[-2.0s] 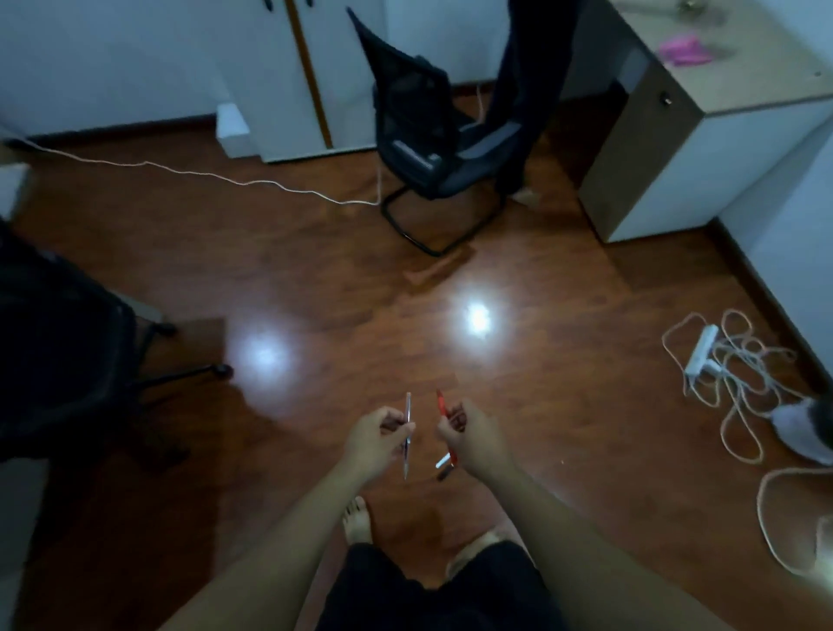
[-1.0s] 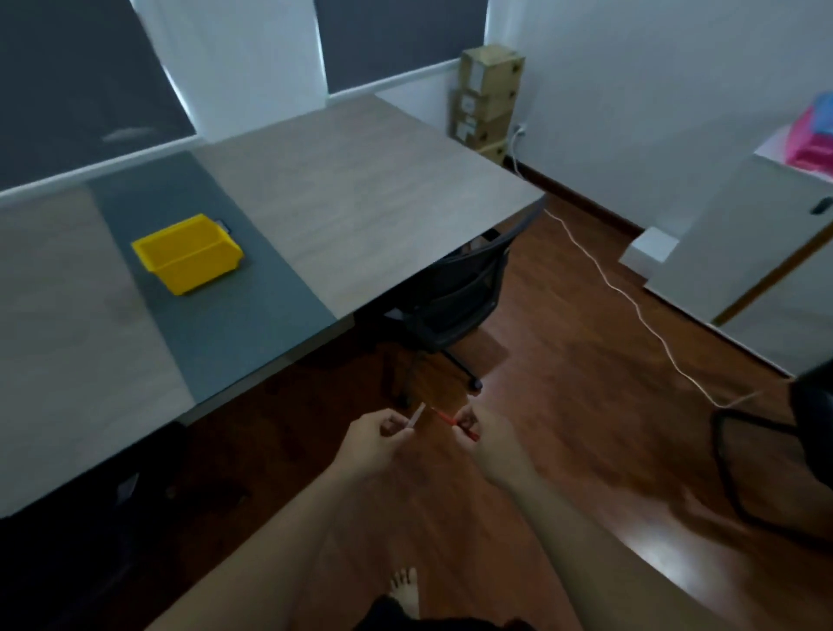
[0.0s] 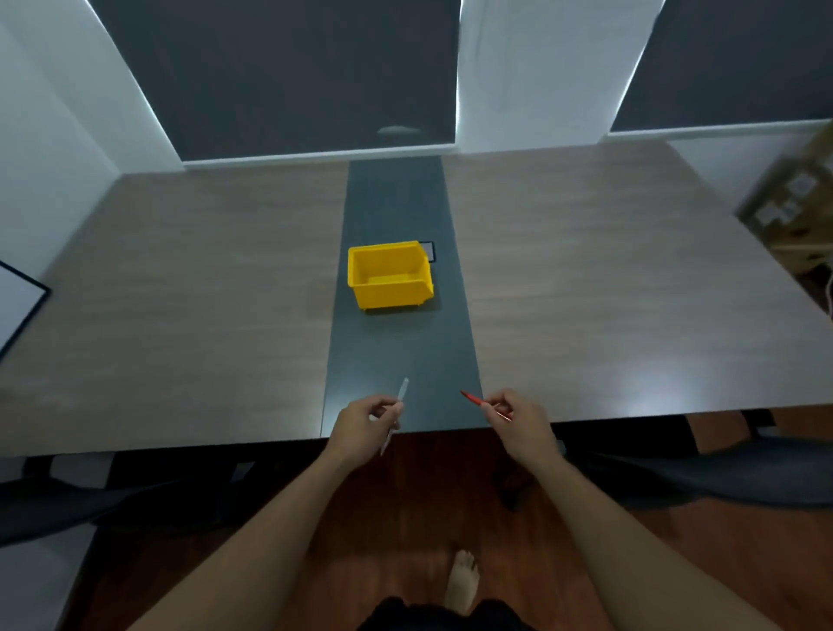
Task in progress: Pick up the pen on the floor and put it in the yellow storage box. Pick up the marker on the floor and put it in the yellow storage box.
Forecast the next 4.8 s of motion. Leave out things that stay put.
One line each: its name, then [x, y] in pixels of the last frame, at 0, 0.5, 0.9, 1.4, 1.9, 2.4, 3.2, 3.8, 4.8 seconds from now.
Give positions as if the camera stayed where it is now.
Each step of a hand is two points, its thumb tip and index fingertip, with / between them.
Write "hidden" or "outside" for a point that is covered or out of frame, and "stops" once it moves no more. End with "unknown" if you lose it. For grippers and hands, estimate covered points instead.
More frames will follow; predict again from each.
clear silver pen: [394, 415] [371, 334] [377, 281] [387, 285] [384, 286] [384, 286] hidden hidden hidden
red pen: [487, 406] [458, 313] [426, 269] [403, 264] [391, 269] hidden hidden hidden hidden
left hand: [401, 404]/[401, 408] [369, 329]/[378, 326] [367, 268]/[370, 266] [375, 264]/[380, 266] [377, 267]/[381, 265] [415, 275]/[421, 272] [510, 491]/[525, 485] outside outside
right hand: [487, 407]/[488, 409] [467, 317]/[458, 315] [432, 274]/[432, 271] [406, 265]/[406, 264] [399, 262]/[401, 259] [444, 290]/[451, 287] [543, 577]/[554, 575] outside outside

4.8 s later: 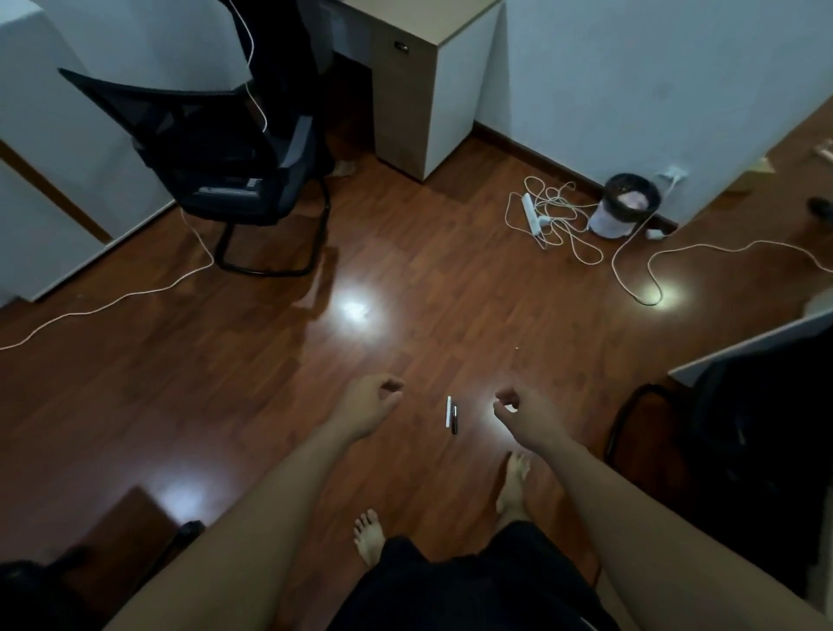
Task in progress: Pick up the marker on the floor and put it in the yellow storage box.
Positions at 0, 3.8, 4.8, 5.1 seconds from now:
white marker pen: [448, 411] [347, 427] outside outside
black marker: [454, 419] [400, 389] outside outside
left hand: [398, 395]/[399, 386] [353, 449]/[347, 444] outside outside
right hand: [497, 407]/[500, 401] [394, 396]/[400, 389] outside outside

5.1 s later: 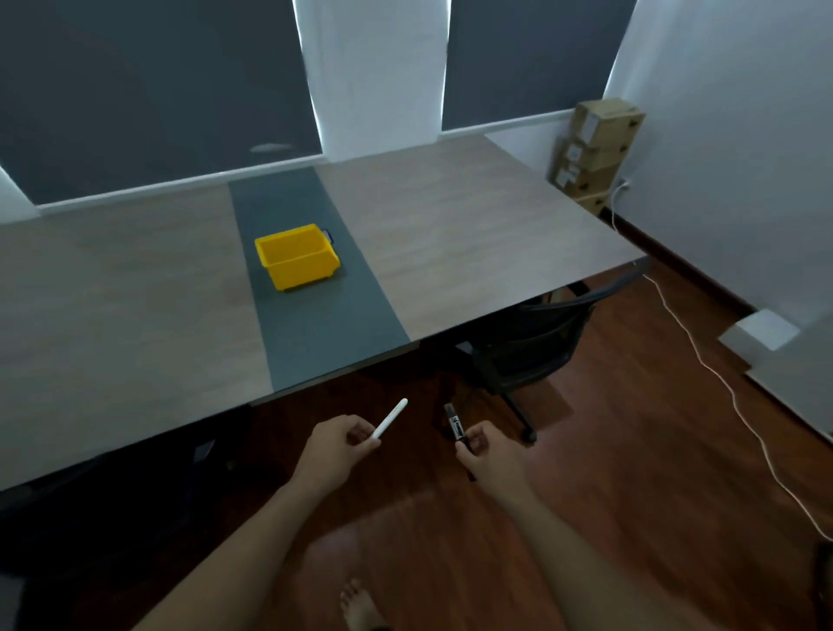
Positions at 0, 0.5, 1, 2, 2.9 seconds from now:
white marker pen: [388, 422] [337, 341] [318, 279] [266, 242] [280, 246]
black marker: [461, 436] [394, 338] [370, 269] [312, 236] [304, 246]
left hand: [378, 442]/[375, 436] [330, 356]/[326, 355] [316, 293]/[312, 291] [256, 244]/[258, 242] [278, 242]/[278, 245]
right hand: [458, 445]/[463, 445] [393, 347]/[399, 346] [372, 274]/[375, 272] [314, 240]/[318, 240] [308, 242]/[307, 245]

